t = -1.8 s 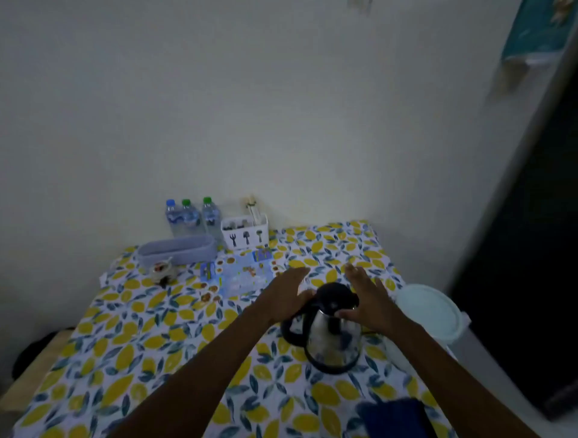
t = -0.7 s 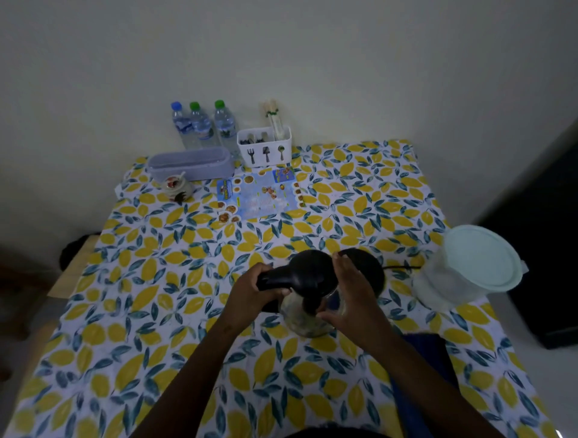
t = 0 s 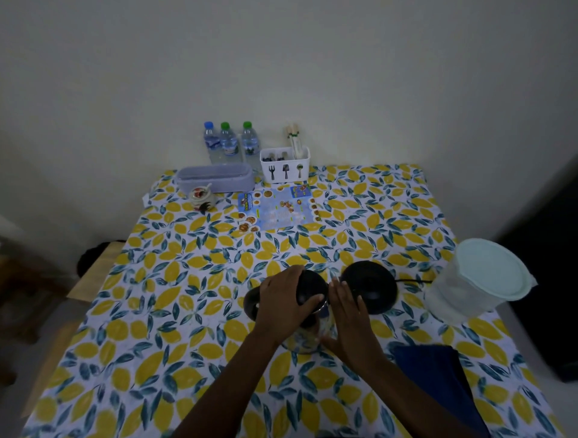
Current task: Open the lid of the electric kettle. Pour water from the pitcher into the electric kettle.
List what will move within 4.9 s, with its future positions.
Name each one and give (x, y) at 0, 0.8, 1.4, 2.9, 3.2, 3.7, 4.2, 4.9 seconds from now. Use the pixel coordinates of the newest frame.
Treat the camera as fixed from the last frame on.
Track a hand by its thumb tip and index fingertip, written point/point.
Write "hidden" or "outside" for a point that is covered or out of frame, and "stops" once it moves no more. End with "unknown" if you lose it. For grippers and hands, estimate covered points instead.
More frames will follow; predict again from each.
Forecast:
clear pitcher with mint lid: (477, 282) (477, 282) (477, 282) (474, 282) (459, 288) (404, 290) (372, 280) (369, 280)
left hand: (319, 292)/(301, 266) (256, 280)/(255, 264) (290, 298)/(288, 275) (486, 311)/(497, 263) (478, 315)/(484, 265) (432, 316)/(412, 254) (393, 299)/(360, 247) (388, 298)/(348, 249)
right hand: (315, 333)/(332, 287) (313, 332)/(332, 286) (334, 334)/(350, 294) (517, 275)/(505, 277) (504, 278)/(506, 281) (435, 260)/(439, 262) (384, 239)/(394, 241) (375, 238)/(383, 237)

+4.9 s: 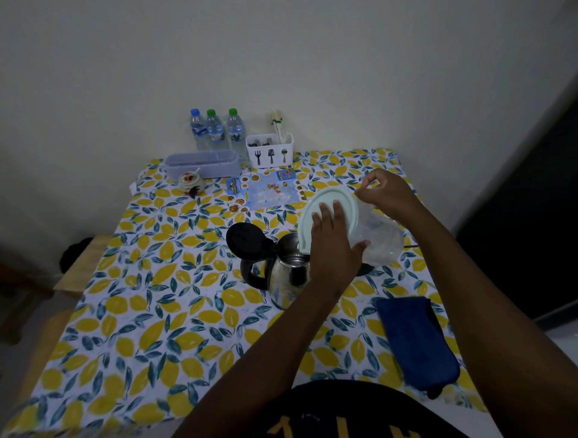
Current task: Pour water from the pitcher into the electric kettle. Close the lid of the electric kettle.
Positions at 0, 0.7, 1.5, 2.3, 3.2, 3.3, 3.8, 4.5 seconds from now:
clear pitcher with mint lid: (352, 229) (355, 229) (357, 227) (402, 249) (439, 238) stops
left hand: (369, 240)/(333, 203) (369, 240)/(333, 204) (369, 238)/(334, 200) (419, 263)/(412, 220) (453, 258)/(452, 225) (454, 256)/(453, 224) (415, 254)/(416, 237) (258, 253)/(230, 231)
right hand: (355, 191)/(363, 190) (355, 192)/(362, 188) (358, 189)/(363, 186) (432, 226)/(436, 230) (472, 226)/(469, 228) (475, 226)/(469, 227) (437, 265)/(460, 236) (310, 281)/(333, 239)

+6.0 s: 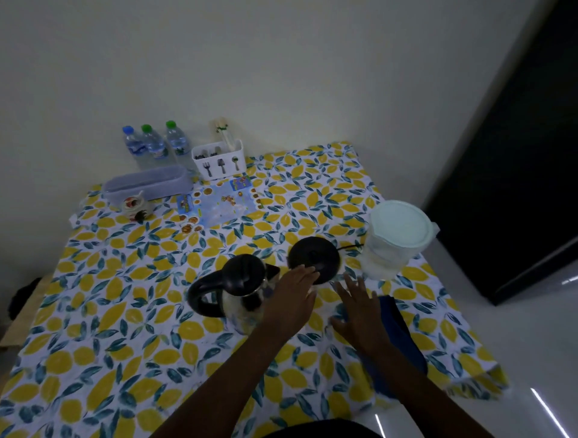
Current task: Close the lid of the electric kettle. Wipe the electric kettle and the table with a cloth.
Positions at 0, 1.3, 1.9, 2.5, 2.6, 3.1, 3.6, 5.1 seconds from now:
steel electric kettle with black lid and handle: (246, 295) (248, 298) (241, 304) (249, 295) (249, 295) (249, 294) (250, 288) (236, 262)
dark blue cloth: (396, 341) (258, 276) (236, 288) (265, 270) (265, 273) (279, 275) (251, 324) (291, 314)
left hand: (317, 290)/(317, 269) (242, 285)/(222, 277) (236, 288)/(215, 273) (238, 284)/(218, 275) (239, 284)/(220, 271) (238, 281)/(223, 279) (238, 287)/(223, 273) (205, 266)/(196, 260)
right hand: (330, 320)/(340, 283) (249, 260)/(241, 246) (233, 273)/(220, 272) (250, 248)/(250, 251) (248, 248)/(245, 250) (265, 259)/(267, 263) (273, 306)/(279, 303) (278, 320)/(279, 299)

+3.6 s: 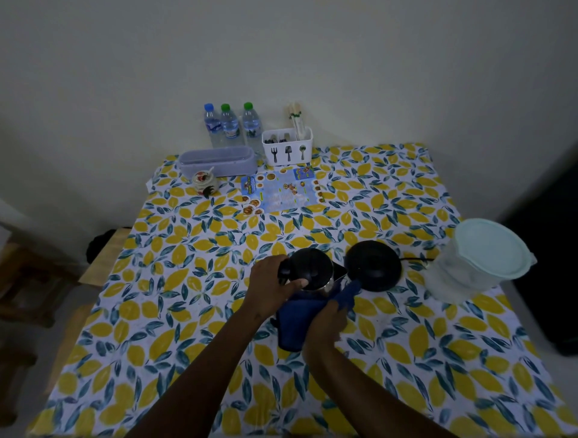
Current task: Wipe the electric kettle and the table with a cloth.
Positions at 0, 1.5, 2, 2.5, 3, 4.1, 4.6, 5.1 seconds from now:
steel electric kettle with black lid and handle: (310, 282) (298, 253) stops
dark blue cloth: (307, 318) (344, 316) (319, 322) (307, 344) (317, 360) (342, 343) (343, 362) (354, 340)
left hand: (305, 280)/(289, 263) (272, 252)/(263, 244) (268, 360)/(251, 327) (272, 377)/(253, 334) (272, 381)/(261, 336) (299, 379)/(291, 337) stops
right hand: (330, 305)/(334, 303) (329, 319)/(333, 299) (306, 328)/(299, 310) (299, 355)/(289, 352) (303, 358)/(294, 344) (315, 360)/(336, 326) (329, 394)/(330, 352) (340, 365)/(345, 329)

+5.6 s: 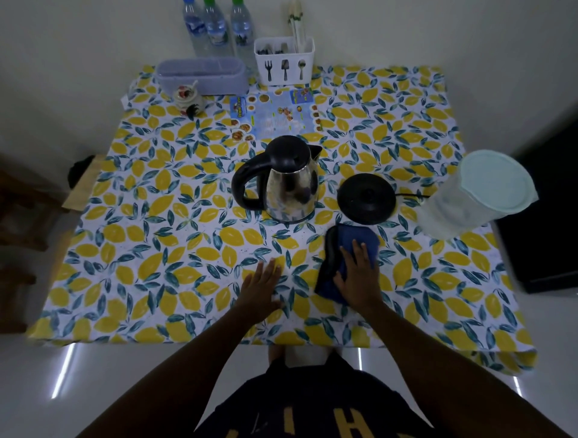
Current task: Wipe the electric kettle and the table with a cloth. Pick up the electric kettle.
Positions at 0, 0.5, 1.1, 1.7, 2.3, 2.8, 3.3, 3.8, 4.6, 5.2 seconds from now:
steel electric kettle with black lid and handle: (289, 182) (289, 182) (289, 182) (289, 182) (289, 182) (289, 182) (289, 182) (286, 183) (372, 175) (374, 179)
dark blue cloth: (348, 261) (324, 258) (279, 276) (295, 284) (437, 287) (447, 286) (440, 265) stops
left hand: (284, 303)/(278, 264) (273, 313)/(255, 272) (258, 322)/(233, 279) (260, 308)/(241, 276) (346, 300)/(339, 265) (361, 292)/(353, 258) (295, 211)/(284, 191) (268, 176)/(258, 167) (363, 151)/(351, 146) (363, 156)/(355, 148)
right hand: (339, 276)/(346, 251) (311, 272)/(317, 245) (282, 293)/(277, 268) (300, 304)/(291, 281) (418, 307)/(418, 278) (408, 304)/(410, 279) (325, 208)/(330, 175) (289, 190)/(293, 142) (377, 180)/(405, 128) (378, 183)/(408, 134)

